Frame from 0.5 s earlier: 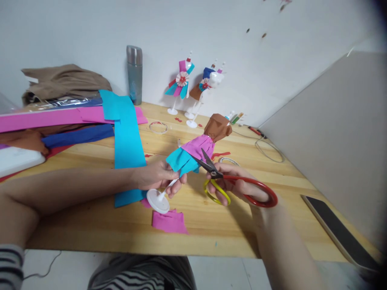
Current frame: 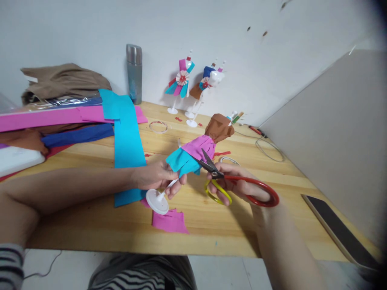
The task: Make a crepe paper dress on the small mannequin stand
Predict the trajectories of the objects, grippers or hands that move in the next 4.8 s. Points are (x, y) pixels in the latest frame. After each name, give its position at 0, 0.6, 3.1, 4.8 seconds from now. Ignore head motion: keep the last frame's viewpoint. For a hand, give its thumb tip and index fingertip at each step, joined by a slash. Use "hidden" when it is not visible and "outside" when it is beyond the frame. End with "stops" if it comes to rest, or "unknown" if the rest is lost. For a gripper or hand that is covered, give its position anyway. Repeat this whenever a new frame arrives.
left hand: (183, 175)/(182, 183) (184, 176)/(182, 184) (185, 180)/(181, 185) (185, 187)/(177, 191)
right hand: (245, 186)/(209, 180) (246, 186)/(212, 180) (238, 196)/(216, 185) (245, 206)/(217, 188)

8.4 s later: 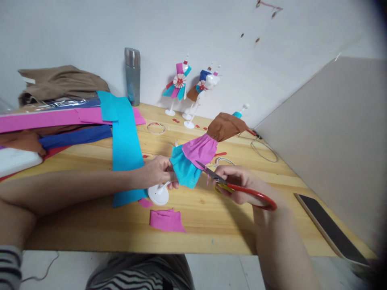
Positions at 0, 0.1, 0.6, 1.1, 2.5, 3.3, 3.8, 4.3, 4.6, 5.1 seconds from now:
small mannequin in brown, pink and turquoise paper dress: (200, 150) (200, 150) (198, 140) (191, 120) (188, 117) stops
scissors with red and yellow handles: (224, 183) (224, 183) (225, 174) (219, 155) (215, 144) stops
left hand: (187, 184)/(176, 183) (187, 183)/(176, 183) (186, 173)/(175, 175) (180, 156)/(171, 157) (174, 149)/(170, 151) stops
right hand: (231, 202)/(217, 187) (233, 204)/(219, 188) (246, 197)/(217, 180) (239, 166)/(214, 162) (229, 149)/(207, 152) (225, 149)/(205, 152) (227, 145)/(204, 152) (222, 155)/(203, 152) stops

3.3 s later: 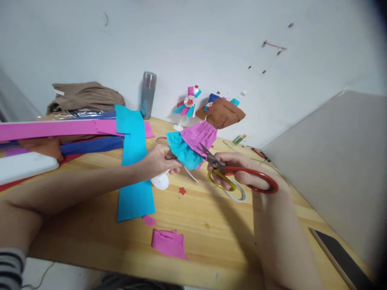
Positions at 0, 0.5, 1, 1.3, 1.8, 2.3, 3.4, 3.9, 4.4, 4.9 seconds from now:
left hand: (183, 165)/(180, 168) (184, 166)/(180, 168) (185, 167)/(181, 169) (184, 167)/(181, 169) (183, 167)/(181, 170) (186, 166)/(180, 168) (188, 170)/(181, 170) stops
right hand: (236, 177)/(214, 174) (239, 174)/(213, 174) (233, 181)/(212, 174) (231, 179)/(212, 174) (230, 180)/(214, 174) (228, 183)/(215, 174) (235, 178)/(210, 174) (219, 180)/(211, 173) (236, 184)/(213, 175) (231, 185)/(208, 173)

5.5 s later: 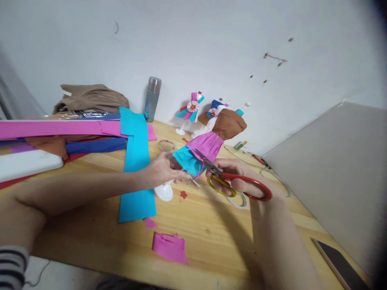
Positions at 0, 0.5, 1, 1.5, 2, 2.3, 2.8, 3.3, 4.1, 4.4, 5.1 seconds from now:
left hand: (194, 179)/(187, 178) (194, 180)/(187, 176) (193, 180)/(186, 176) (194, 180)/(187, 178) (194, 181)/(186, 179) (194, 181)/(187, 180) (194, 180)/(188, 179) (192, 177)/(190, 178) (186, 174)/(186, 175) (188, 175)/(185, 177) (191, 177)/(188, 182)
right hand: (235, 186)/(212, 181) (238, 190)/(211, 181) (241, 185)/(210, 180) (230, 193)/(212, 181) (242, 190)/(212, 182) (238, 188)/(210, 181) (238, 187)/(212, 180) (230, 184)/(213, 178) (241, 182)/(211, 179) (241, 181)/(212, 178) (246, 183)/(212, 179)

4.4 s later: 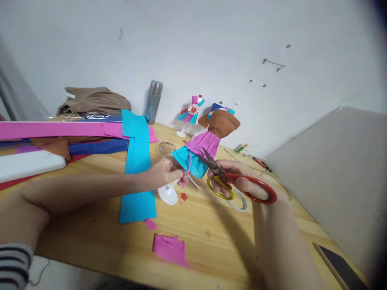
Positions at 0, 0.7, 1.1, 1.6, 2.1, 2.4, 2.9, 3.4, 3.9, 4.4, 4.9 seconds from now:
scissors with red and yellow handles: (225, 176) (225, 175) (224, 177) (223, 177) (222, 178) (223, 179) (223, 181) (224, 180) (225, 181) (229, 182) (227, 185)
right hand: (240, 182)/(212, 180) (245, 185)/(212, 181) (244, 186)/(212, 183) (240, 186)/(209, 182) (241, 188)/(208, 183) (235, 191)/(210, 184) (223, 196)/(211, 185) (234, 194)/(212, 185) (229, 198)/(213, 186) (232, 201)/(217, 188) (233, 205)/(218, 191)

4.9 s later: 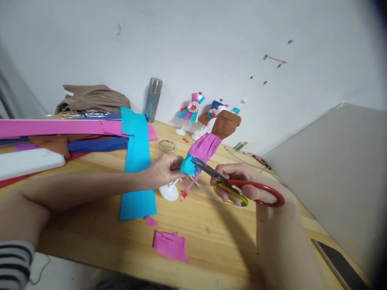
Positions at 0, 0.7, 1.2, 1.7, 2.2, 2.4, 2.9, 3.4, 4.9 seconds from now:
right hand: (233, 202)/(218, 188) (246, 191)/(213, 186) (241, 193)/(213, 187) (245, 187)/(210, 185) (247, 189)/(211, 186) (244, 188)/(211, 186) (245, 191)/(213, 186) (235, 193)/(214, 186) (253, 189)/(216, 186)

